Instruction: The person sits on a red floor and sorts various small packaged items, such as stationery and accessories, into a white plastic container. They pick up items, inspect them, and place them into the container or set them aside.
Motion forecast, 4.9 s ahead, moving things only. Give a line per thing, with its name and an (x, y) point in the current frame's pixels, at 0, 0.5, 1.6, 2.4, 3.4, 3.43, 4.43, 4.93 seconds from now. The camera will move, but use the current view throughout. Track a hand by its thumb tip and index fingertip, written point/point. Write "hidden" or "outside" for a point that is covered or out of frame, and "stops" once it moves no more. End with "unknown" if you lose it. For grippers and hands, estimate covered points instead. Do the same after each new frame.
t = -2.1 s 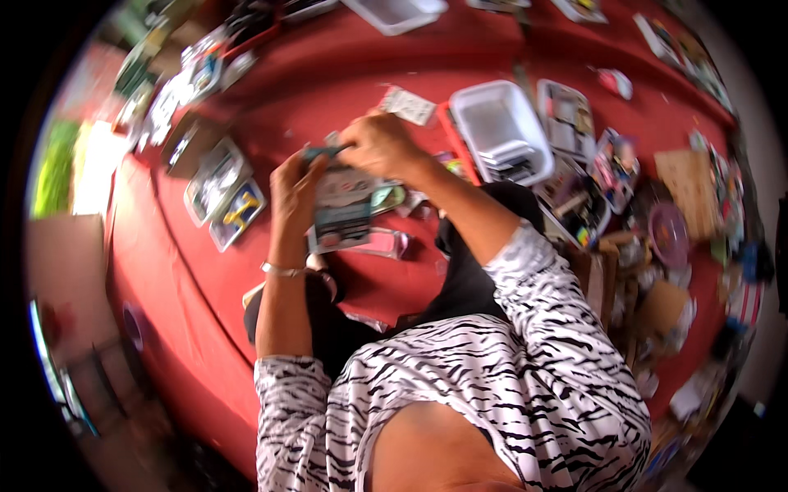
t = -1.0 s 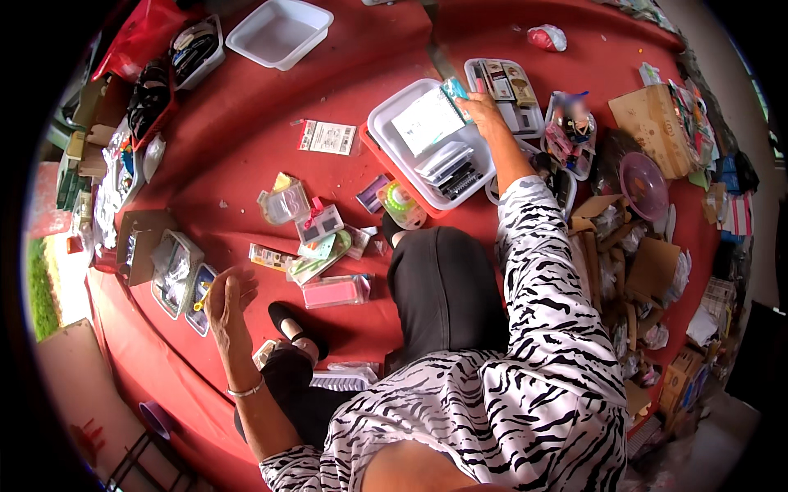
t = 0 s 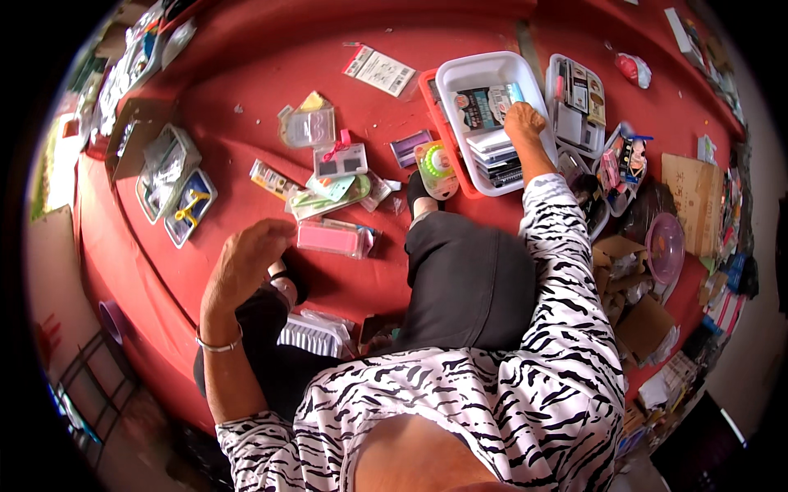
clear flat plastic case with dark squares: (340, 161) (340, 161) (342, 151) (201, 195) (244, 112) (246, 112) (218, 177) (290, 239)
left hand: (279, 241)/(285, 231) (178, 207)/(189, 178) (140, 242)/(146, 212) (179, 218)/(189, 194) (192, 192)/(203, 188) (194, 194)/(201, 190) (194, 198)/(221, 186) (241, 228)/(274, 224)
right hand: (511, 109)/(516, 111) (462, 84)/(470, 80) (349, 150)/(352, 143) (221, 258)/(194, 233) (267, 139)/(287, 95) (268, 130)/(298, 93) (190, 275)/(194, 219) (269, 117)/(283, 48)

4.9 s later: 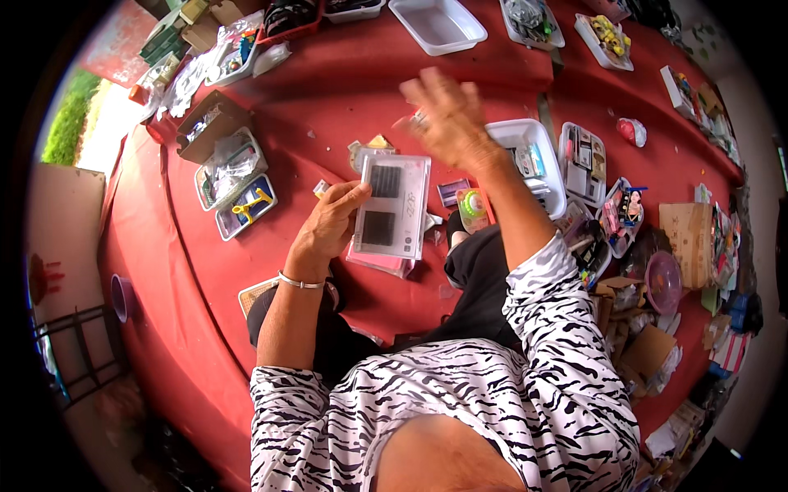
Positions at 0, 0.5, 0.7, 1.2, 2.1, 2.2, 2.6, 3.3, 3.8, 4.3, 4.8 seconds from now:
teal and grey flat packet: (527, 161) (527, 161) (527, 161) (527, 161) (505, 167) (505, 170) (507, 165) (513, 152) stops
clear flat plastic case with dark squares: (392, 205) (362, 171) (356, 176) (530, 179) (510, 188) (510, 188) (510, 188) (510, 188) (510, 188) (515, 178) (516, 170)
left hand: (365, 183)/(383, 193) (353, 168)/(330, 137) (359, 177)/(340, 136) (345, 189)/(339, 163) (354, 230)/(358, 206) (347, 231)/(354, 202) (350, 226)/(356, 200) (365, 245)/(369, 220) (371, 256)/(378, 234) stops
right hand: (400, 123)/(414, 87) (368, 163)/(382, 171) (359, 170)/(373, 183) (546, 167)/(546, 173) (507, 153)/(501, 147) (506, 157)/(501, 151) (508, 149)/(502, 147) (490, 172)/(500, 150) (516, 172)/(520, 160) (512, 182)/(515, 175) (525, 168)/(525, 159)

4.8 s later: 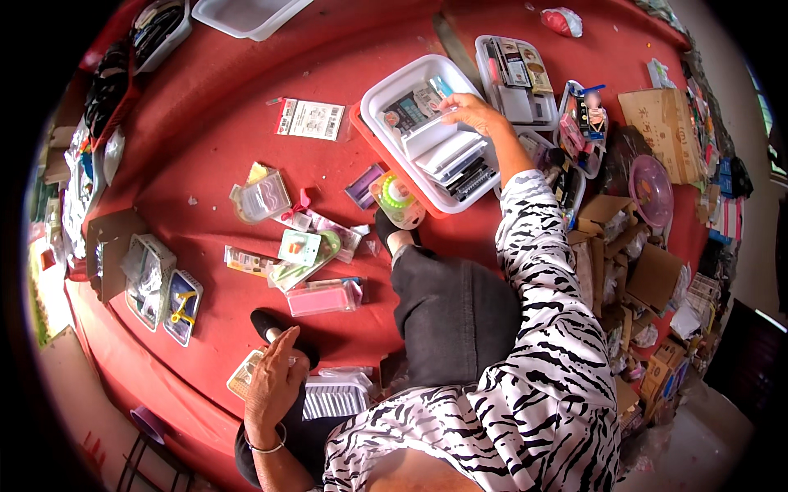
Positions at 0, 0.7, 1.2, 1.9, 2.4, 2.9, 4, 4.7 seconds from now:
long pink case in clear wrapper: (324, 296) (324, 296) (324, 296) (324, 296) (307, 300) (287, 269) (221, 425) (158, 428)
mint card with orange item: (299, 247) (299, 247) (299, 247) (293, 246) (311, 206) stops
left hand: (302, 364)/(297, 332) (303, 361)/(298, 327) (275, 356)/(263, 323) (202, 369)/(188, 358) (212, 380)/(197, 368) (206, 373)/(193, 364) (145, 365)/(140, 326) (166, 358)/(171, 331)
right hand: (443, 120)/(439, 107) (448, 115)/(461, 111) (432, 132)/(443, 128) (315, 273)/(295, 249) (328, 295)/(310, 274) (309, 266)/(312, 264) (213, 412)/(242, 430) (158, 254)/(201, 249)

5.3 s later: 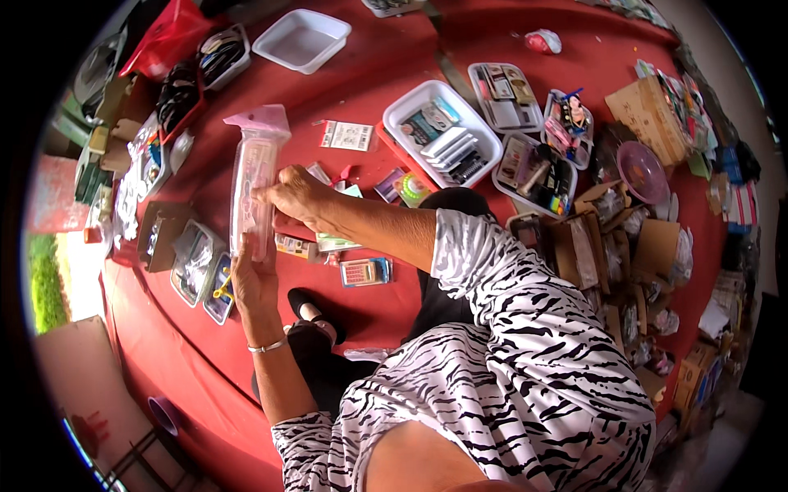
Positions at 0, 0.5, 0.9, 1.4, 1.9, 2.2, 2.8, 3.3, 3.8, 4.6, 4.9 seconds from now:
long pink case in clear wrapper: (255, 191) (422, 93) (435, 129) (444, 121) (436, 128) stops
pink floral blister pack with clear tube: (365, 219) (365, 219) (365, 219) (365, 219) (365, 219) (365, 219) (365, 219) (362, 221) (360, 221) (336, 195) (267, 185)
left hand: (243, 237)/(247, 227) (231, 243)/(236, 239) (237, 245)/(242, 242) (253, 239)/(257, 237) (232, 233)/(238, 227) (199, 235)/(205, 230) (193, 286)/(199, 276) (203, 272)/(210, 264) (205, 266)/(213, 257) (218, 248)/(223, 245) (230, 236)/(232, 222)
right hand: (253, 195)/(263, 201) (423, 84)/(425, 92) (446, 131)/(454, 135) (420, 148)/(425, 126) (411, 119)/(419, 111) (343, 190)/(347, 181) (372, 241)/(367, 223) (370, 240)/(372, 226) (379, 215)/(384, 208) (344, 188)/(344, 188) (280, 170)/(280, 171)

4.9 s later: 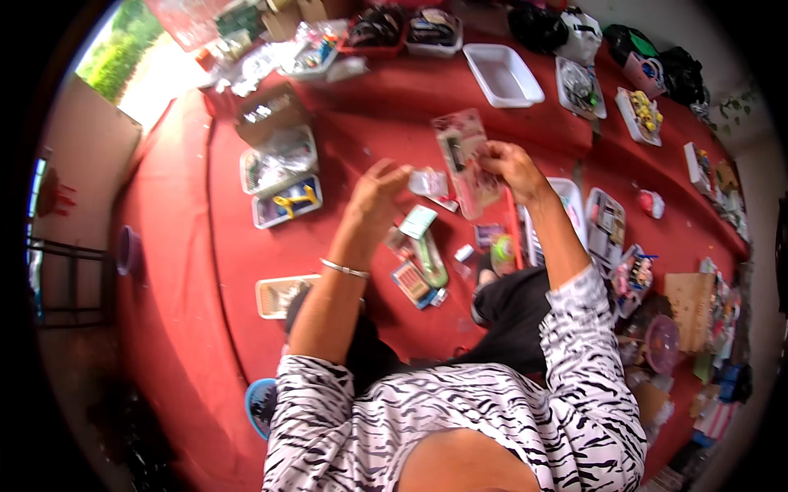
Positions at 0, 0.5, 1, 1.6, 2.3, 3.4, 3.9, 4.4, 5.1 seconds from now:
pink floral blister pack with clear tube: (468, 162) (450, 166) (491, 208) (473, 199) (390, 147) (444, 147) (451, 173) (447, 170) (454, 141)
left hand: (406, 167)/(397, 159) (440, 178)/(445, 170) (477, 221)/(480, 210) (457, 206)/(466, 206) (369, 154)/(384, 151) (362, 160)/(370, 159) (416, 180)/(423, 175) (407, 178)/(418, 177) (419, 180)/(426, 182)
right hand: (479, 160)/(477, 161) (472, 159)/(485, 125) (496, 153)/(515, 126) (532, 124)/(532, 140) (467, 185)/(471, 190) (480, 140)/(467, 160) (487, 143)/(476, 169) (504, 120)/(538, 99) (467, 148)/(464, 148)

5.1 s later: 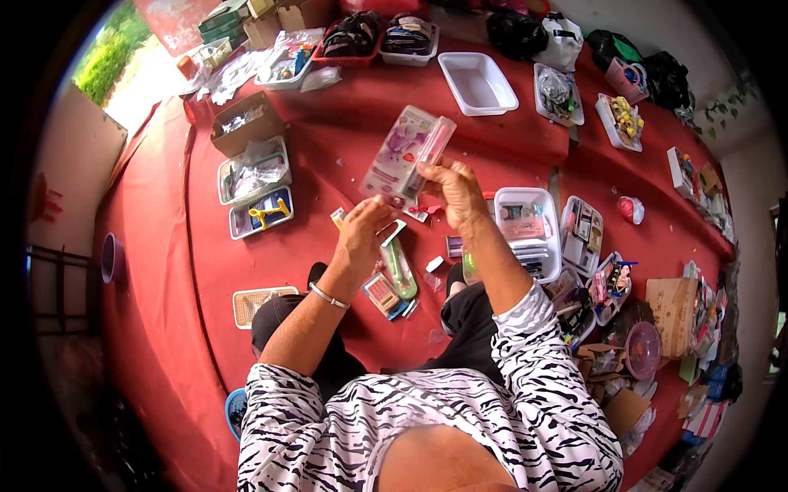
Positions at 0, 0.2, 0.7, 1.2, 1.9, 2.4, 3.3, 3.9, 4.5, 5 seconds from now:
pink floral blister pack with clear tube: (408, 156) (397, 194) (385, 225) (371, 224) (524, 204) (515, 217) (512, 222) (514, 221) (513, 216) (513, 224)
left hand: (376, 196)/(384, 198) (376, 194)/(378, 187) (321, 174)/(327, 178) (346, 194)/(349, 194) (348, 195)/(351, 188) (353, 209)/(352, 207) (363, 213)/(364, 212) (358, 214)/(357, 213) (362, 216)/(363, 216) (367, 218)/(368, 219)
right hand: (422, 162)/(419, 163) (417, 176)/(406, 183) (403, 200)/(392, 209) (384, 216)/(387, 214) (531, 182)/(527, 177) (523, 203)/(523, 196) (517, 216)/(522, 202) (521, 210)/(518, 203) (520, 207)/(520, 200) (514, 215)/(513, 211)

